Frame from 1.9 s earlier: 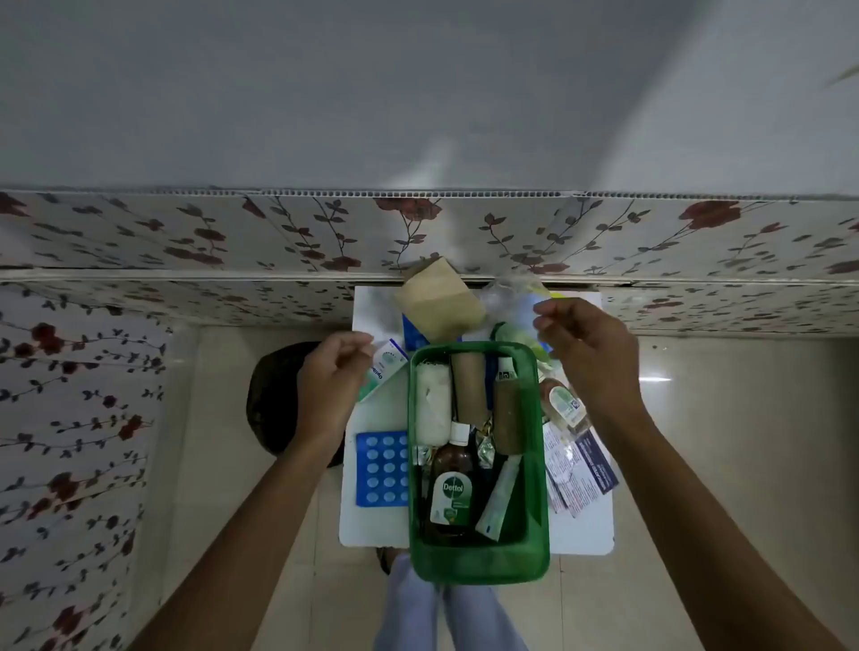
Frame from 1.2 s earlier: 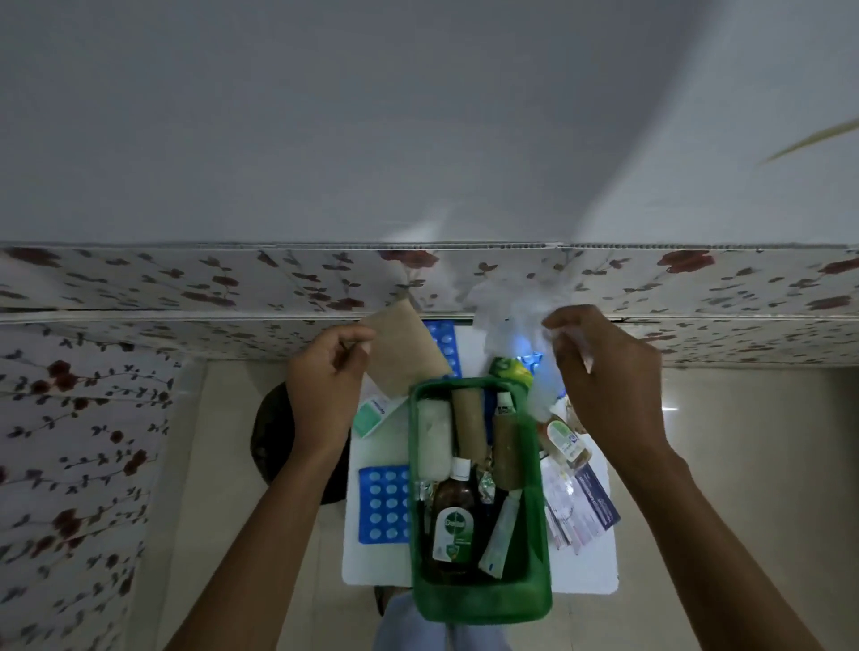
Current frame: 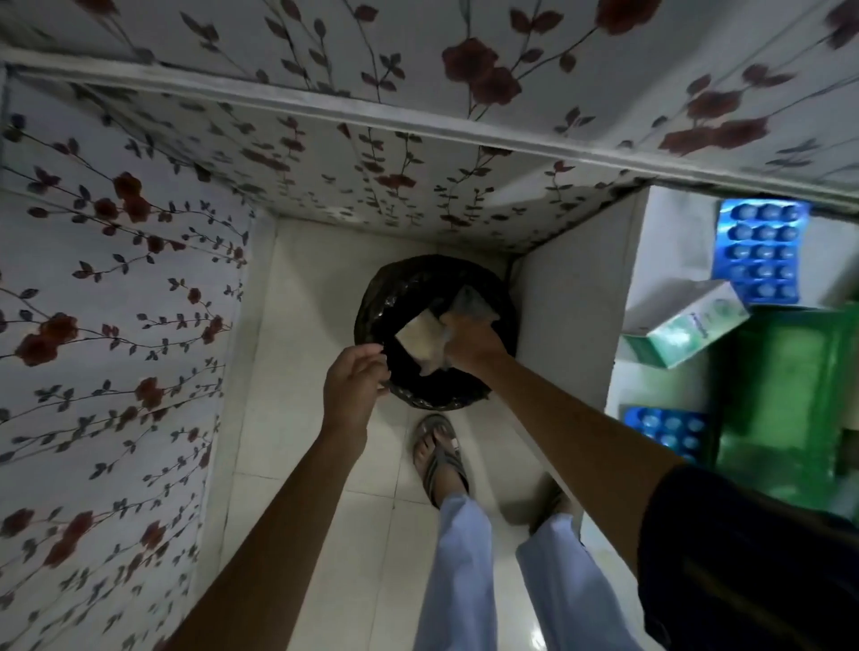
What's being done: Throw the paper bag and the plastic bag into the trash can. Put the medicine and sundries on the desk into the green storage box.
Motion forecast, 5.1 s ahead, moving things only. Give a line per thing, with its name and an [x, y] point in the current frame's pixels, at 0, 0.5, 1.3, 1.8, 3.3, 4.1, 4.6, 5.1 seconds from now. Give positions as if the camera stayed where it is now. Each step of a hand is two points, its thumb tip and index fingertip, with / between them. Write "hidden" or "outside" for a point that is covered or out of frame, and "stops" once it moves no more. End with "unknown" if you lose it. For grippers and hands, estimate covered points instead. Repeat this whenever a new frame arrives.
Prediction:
brown paper bag: [423, 338] [502, 361] hidden hidden hidden hidden hidden hidden
clear plastic bag: [470, 307] [543, 361] hidden hidden hidden hidden hidden hidden
blue pill blister pack: [667, 432] [667, 442] [666, 457] [687, 502] outside outside stops
white and green medicine carton: [687, 325] [687, 325] [687, 325] [687, 325] [687, 325] [687, 325] [716, 317] [669, 272]
left hand: [381, 362]/[385, 348] [508, 405]/[523, 387] [665, 481]/[650, 427] [699, 467]/[676, 450] outside outside/[855, 454] [799, 349]/[799, 298] [746, 319]/[703, 288]
right hand: [446, 355]/[446, 316] [692, 478]/[645, 447] outside outside outside outside outside outside

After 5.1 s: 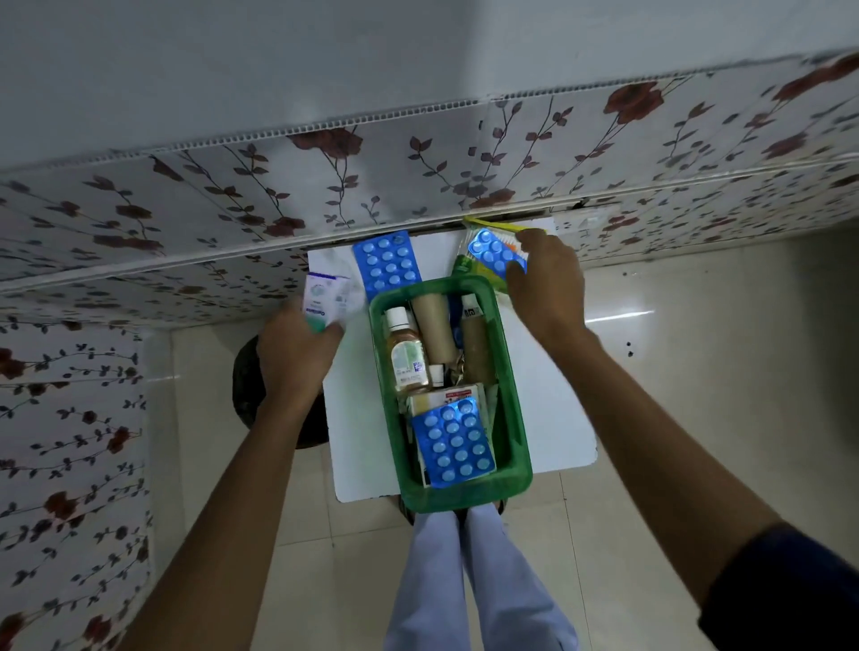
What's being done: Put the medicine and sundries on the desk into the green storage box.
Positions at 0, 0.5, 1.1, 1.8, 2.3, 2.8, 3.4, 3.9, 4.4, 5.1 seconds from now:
white and green medicine carton: [323, 301] [452, 359] [488, 415] stops
narrow blue pill blister strip: [497, 252] [490, 249] [479, 343] [445, 375] stops
blue pill blister pack: [387, 263] [387, 263] [387, 263] [392, 258] [396, 259] [318, 300] [355, 333] [443, 447] [442, 458] [427, 429]
green and yellow cotton swab packet: [481, 250] [481, 250] [481, 250] [487, 251] [488, 256] [461, 290] [434, 316] [439, 338] stops
gold foil pill blister pack: [554, 301] [554, 301] [554, 301] [554, 301] [554, 301] [554, 301] [554, 301] [545, 286] [528, 305] [397, 456]
left hand: [339, 319]/[318, 309] [474, 376]/[448, 354] [413, 354]/[417, 348] [408, 272]/[359, 267] [402, 277]/[376, 280] [318, 308]/[308, 323] [345, 336]/[347, 329] [435, 438]/[402, 457] [424, 401]/[393, 409] [390, 432]/[402, 409]
right hand: [519, 260]/[525, 235] [497, 269]/[519, 241] [481, 335]/[487, 302] [484, 282]/[510, 210] [484, 274]/[511, 207] [472, 296]/[507, 272] [436, 391]/[443, 329] [558, 302]/[578, 279] [521, 315]/[557, 296] [541, 357]/[532, 346]

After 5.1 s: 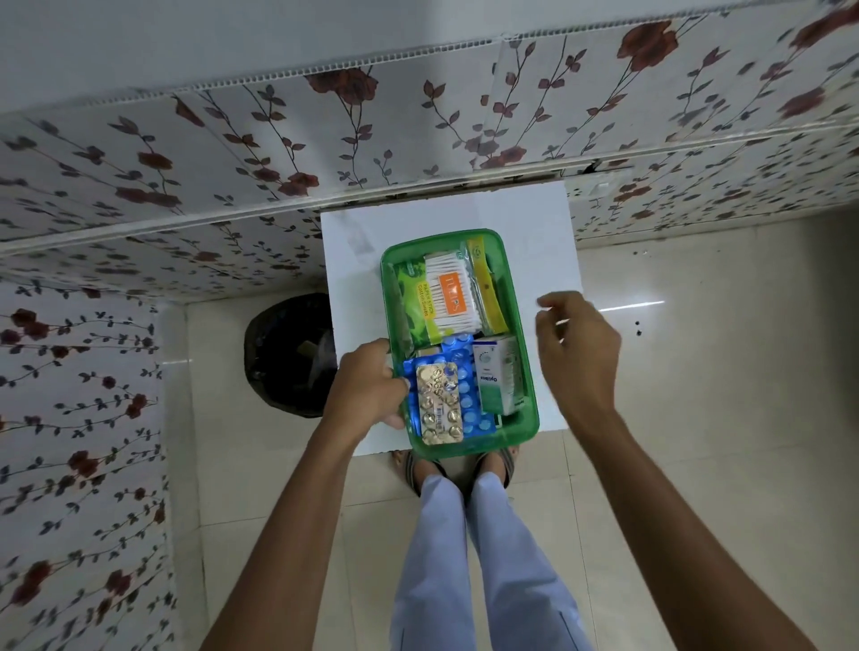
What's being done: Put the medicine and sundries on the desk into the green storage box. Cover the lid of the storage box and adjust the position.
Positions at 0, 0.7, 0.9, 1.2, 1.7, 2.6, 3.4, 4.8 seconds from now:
green plastic storage box: [458, 342] [413, 314] [444, 310] [439, 315] [440, 313] [447, 315] [445, 312] [458, 321]
green lid with yellow label: hidden [509, 298] [494, 255] [495, 291] [441, 307] [447, 311] [446, 307] [458, 315]
left hand: [401, 383]/[413, 361] [363, 364]/[370, 332] [398, 351]/[400, 323] [393, 313]/[384, 296] [405, 295]/[391, 260] [385, 250]/[397, 242] [403, 313]/[391, 310] [431, 361]/[411, 348]
right hand: [549, 308]/[542, 299] [548, 296]/[554, 284] [507, 304]/[524, 285] [461, 320]/[486, 282] [434, 336]/[462, 262] [484, 205]/[483, 198] [484, 281]/[489, 277] [518, 344]/[538, 318]

